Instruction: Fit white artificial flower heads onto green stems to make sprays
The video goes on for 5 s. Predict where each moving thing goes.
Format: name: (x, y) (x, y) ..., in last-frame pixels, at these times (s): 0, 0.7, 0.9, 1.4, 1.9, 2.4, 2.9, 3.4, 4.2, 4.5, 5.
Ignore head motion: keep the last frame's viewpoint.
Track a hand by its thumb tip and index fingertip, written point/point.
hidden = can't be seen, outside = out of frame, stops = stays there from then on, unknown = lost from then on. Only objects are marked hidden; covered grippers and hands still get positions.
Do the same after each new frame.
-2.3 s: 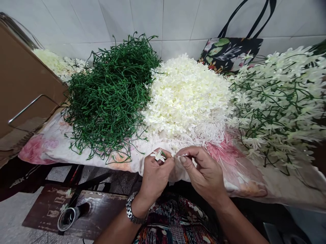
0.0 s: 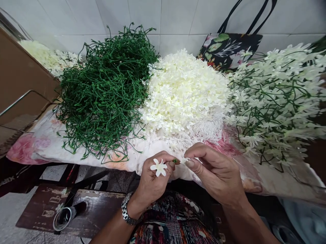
white flower head: (184, 161) (178, 159) (176, 157) (176, 157) (178, 158) (176, 162) (173, 160) (176, 160) (174, 158) (171, 157) (171, 157)
left hand: (176, 159)/(183, 167) (172, 162)/(175, 175) (172, 160)/(169, 174) (171, 160)/(171, 170) (169, 162)/(170, 172) (170, 162)/(167, 173) (170, 160)/(164, 170) (169, 160)/(175, 168) (168, 158)/(174, 167) (165, 161)/(167, 171) (167, 157)/(172, 165)
right hand: (187, 159)/(187, 164) (182, 158)/(180, 163) (180, 157)/(178, 161) (178, 157)/(176, 158) (185, 160)/(179, 154) (181, 159)/(178, 163) (178, 157)/(173, 161) (184, 160)/(179, 158) (179, 158)/(175, 161) (176, 157)/(173, 162) (176, 157)/(172, 159)

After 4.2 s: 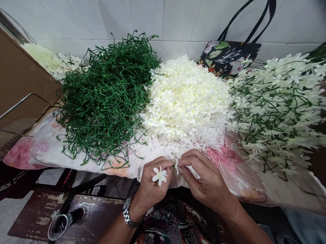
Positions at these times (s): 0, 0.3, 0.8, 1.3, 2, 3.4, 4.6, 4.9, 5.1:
green stem with white flower: (161, 175) (163, 174) (161, 171) (163, 171) (154, 169) (164, 167) hidden hidden hidden
left hand: (171, 166)/(177, 175) (168, 168)/(170, 180) (169, 164)/(175, 173) (169, 165)/(172, 174) (170, 166)/(168, 176) (171, 168)/(179, 167) (152, 163)/(159, 162) (148, 161)/(155, 163) (139, 159)/(146, 155)
right hand: (183, 165)/(179, 170) (180, 165)/(176, 170) (179, 164)/(176, 167) (178, 163)/(175, 168) (190, 172)/(187, 162) (184, 168)/(180, 161) (268, 124)/(262, 118) (272, 122)/(263, 121) (237, 134)/(230, 135)

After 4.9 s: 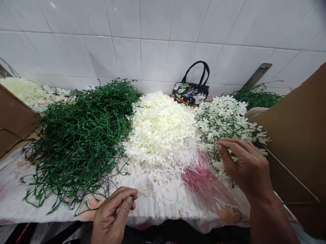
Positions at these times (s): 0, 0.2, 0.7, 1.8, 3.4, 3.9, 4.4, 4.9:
green plastic stem: hidden hidden hidden hidden hidden (112, 196) (120, 199) (141, 190)
left hand: (129, 196)/(137, 197) (121, 195)/(127, 190) (127, 194)/(136, 190) (136, 196)/(143, 191) (117, 182)/(125, 173) (113, 197)/(117, 196) (122, 196)/(118, 200) (146, 187)/(143, 189)
right hand: (221, 147)/(216, 146) (201, 159)/(196, 160) (207, 140)/(204, 142) (203, 129)/(201, 130) unknown

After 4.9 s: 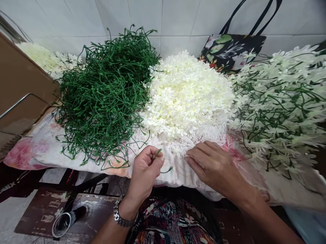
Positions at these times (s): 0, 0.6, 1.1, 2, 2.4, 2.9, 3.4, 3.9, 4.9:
green plastic stem: (158, 158) (172, 150) (165, 155) (167, 160) (164, 161) (165, 165) (167, 167) (168, 167) (174, 173)
white flower head: hidden hidden (169, 154) (176, 167) (173, 169) (173, 172) (173, 172) (176, 170) (179, 171)
left hand: (164, 156)/(161, 158) (171, 151)/(176, 155) (174, 155)/(167, 155) (180, 165)/(174, 166) (176, 167)/(170, 169) (172, 169)/(171, 168) (174, 170)/(175, 172) (175, 169)/(175, 172) (177, 173)/(183, 185)
right hand: (189, 153)/(190, 160) (188, 144)/(187, 151) (197, 149)/(197, 151) (181, 166)/(178, 169) (182, 168)/(175, 163) (181, 171)/(175, 171) (180, 173)/(175, 173) (178, 173)/(174, 166) (185, 170)/(185, 176)

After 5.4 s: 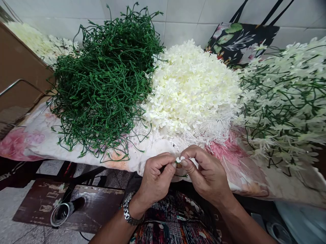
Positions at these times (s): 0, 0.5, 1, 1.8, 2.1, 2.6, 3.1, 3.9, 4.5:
green plastic stem: (174, 162) hidden hidden hidden hidden hidden hidden (168, 154) (164, 152)
white flower head: (180, 160) (177, 159) (180, 162) (177, 162) (179, 162) (179, 162) (177, 160) (184, 177) (179, 175)
left hand: (178, 161)/(175, 177) (176, 161)/(175, 177) (185, 162)/(185, 179) (178, 161)/(176, 176) (179, 163)/(174, 177) (177, 162)/(173, 178) (176, 161)/(171, 177) (181, 174)/(183, 188) (175, 171)/(176, 186)
right hand: (183, 159)/(183, 164) (182, 158)/(181, 163) (184, 160)/(184, 166) (180, 162)/(180, 166) (185, 166)/(182, 160) (184, 162)/(184, 167) (183, 166)/(183, 157) (193, 182)/(191, 177) (188, 176)/(187, 173)

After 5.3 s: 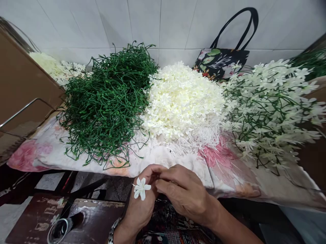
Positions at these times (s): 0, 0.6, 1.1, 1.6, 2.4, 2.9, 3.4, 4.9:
green plastic stem: (149, 185) (151, 157) (179, 136) (159, 134) (163, 157) (162, 160) (162, 164) (173, 166)
white flower head: (141, 188) (147, 160) (152, 145) (157, 131) (159, 155) (158, 158) (158, 163) (167, 168)
left hand: (168, 179)/(167, 177) (159, 154)/(160, 153) (172, 138)/(180, 138) (171, 134)/(168, 133) (180, 155)/(171, 157) (179, 160)/(172, 161) (177, 161)/(176, 164) (172, 166)/(177, 171)
right hand: (164, 185)/(154, 189) (181, 149)/(180, 154) (191, 151)/(188, 156) (196, 149)/(195, 153) (185, 157)/(184, 158) (180, 160)/(177, 161) (183, 161)/(179, 161) (183, 163)/(182, 168)

